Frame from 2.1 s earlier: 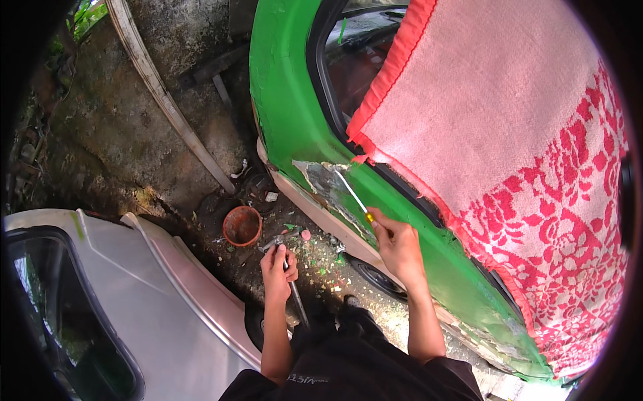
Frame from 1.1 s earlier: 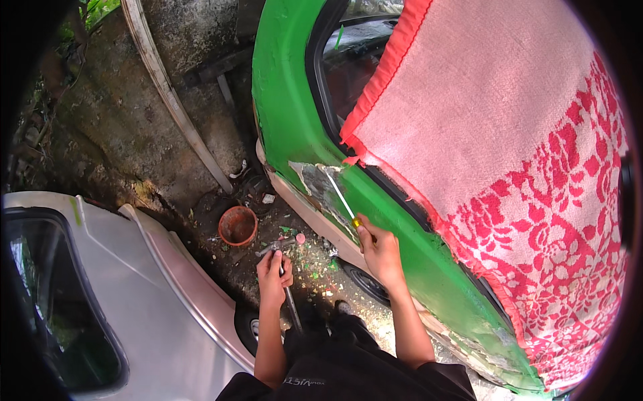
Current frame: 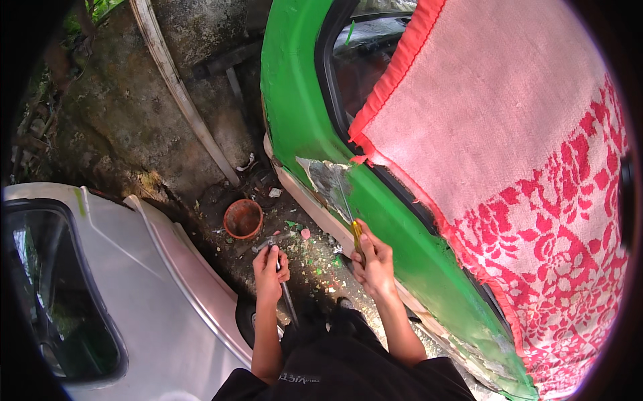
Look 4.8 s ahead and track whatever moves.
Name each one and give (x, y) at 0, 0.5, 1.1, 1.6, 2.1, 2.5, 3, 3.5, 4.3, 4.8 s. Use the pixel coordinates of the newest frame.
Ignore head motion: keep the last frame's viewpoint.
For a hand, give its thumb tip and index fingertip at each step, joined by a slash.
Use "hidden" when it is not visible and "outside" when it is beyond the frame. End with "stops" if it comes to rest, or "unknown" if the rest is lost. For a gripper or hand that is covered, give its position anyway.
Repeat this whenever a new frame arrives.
yellow-handled screwdriver: (352, 219) (353, 220) (349, 216) (339, 210) (339, 209) (342, 212) (347, 215) (357, 214) (357, 209) (344, 203)
metal hammer: (282, 279) (265, 282) (271, 276) (267, 275) (267, 270) (266, 275) (268, 278) (268, 278) (277, 277) (287, 280)
left hand: (275, 245)/(280, 234) (257, 250)/(260, 238) (266, 243)/(270, 229) (262, 244)/(266, 231) (264, 239)/(270, 226) (262, 246)/(267, 234) (264, 251)/(270, 240) (264, 247)/(270, 235) (270, 245)/(275, 234) (277, 250)/(282, 239)
right hand: (366, 236)/(360, 222) (363, 237)/(357, 224) (356, 238)/(352, 224) (350, 234)/(347, 220) (346, 235)/(344, 221) (351, 240)/(349, 225) (354, 237)/(352, 222) (364, 234)/(362, 219) (366, 227)/(363, 213) (357, 218)/(355, 205)

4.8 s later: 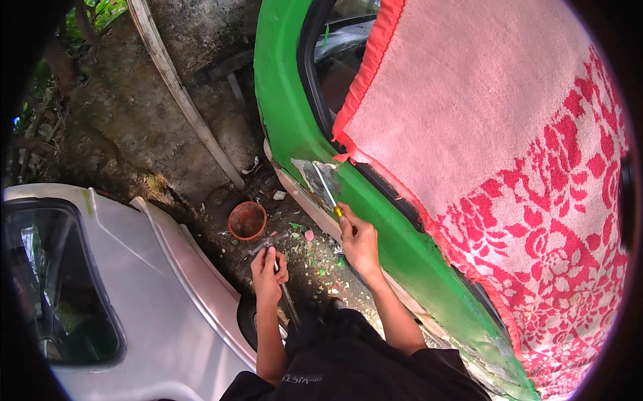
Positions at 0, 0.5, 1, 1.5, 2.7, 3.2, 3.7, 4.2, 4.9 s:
yellow-handled screwdriver: (334, 204) (343, 215) (338, 209) (343, 215) (337, 206) (341, 210) (334, 207) (333, 222) (315, 205)
metal hammer: (280, 279) (270, 280) (265, 274) (261, 276) (272, 275) (268, 280) (264, 275) (265, 273) (256, 269)
left hand: (271, 249)/(276, 239) (260, 246)/(269, 251) (258, 242)/(265, 237) (254, 245)/(263, 243) (265, 242)/(271, 252) (261, 249)/(267, 258) (251, 244)/(262, 237) (256, 239)/(268, 241) (245, 239)/(258, 238)
right hand: (346, 218)/(345, 205) (350, 228)/(348, 216) (347, 230)/(346, 217) (351, 227)/(350, 213) (349, 223)/(347, 208) (346, 220)/(345, 206) (343, 224)/(342, 209) (343, 239)/(337, 228) (323, 221)/(322, 209)

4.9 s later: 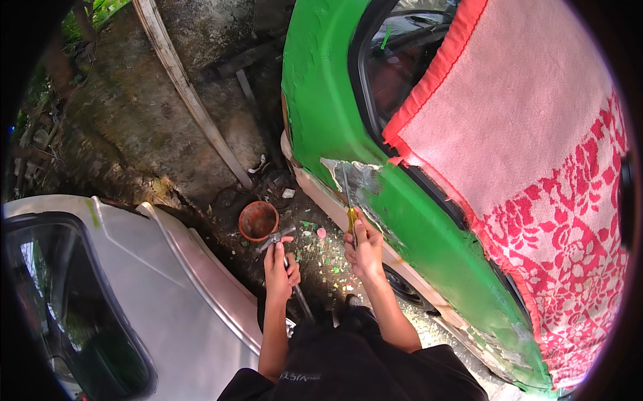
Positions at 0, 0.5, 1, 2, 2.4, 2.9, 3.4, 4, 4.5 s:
yellow-handled screwdriver: (351, 206) (358, 210) (370, 210) (375, 211) (365, 206) (373, 218) (361, 212) (364, 212) (370, 216)
metal hammer: (291, 275) (282, 268) (285, 267) (315, 276) (310, 277) (305, 277) (296, 269) (284, 263) (289, 264)
left hand: (278, 245)/(291, 242) (273, 236)/(288, 236) (281, 236)/(294, 236) (299, 243)/(312, 239) unknown
right hand: (360, 222)/(356, 209) (362, 226)/(359, 213) (379, 228)/(376, 215) (388, 223)/(378, 213) (376, 223)/(370, 211) (379, 233)/(374, 220) (368, 234)/(365, 221) (369, 234)/(369, 220) (376, 236)/(374, 222)

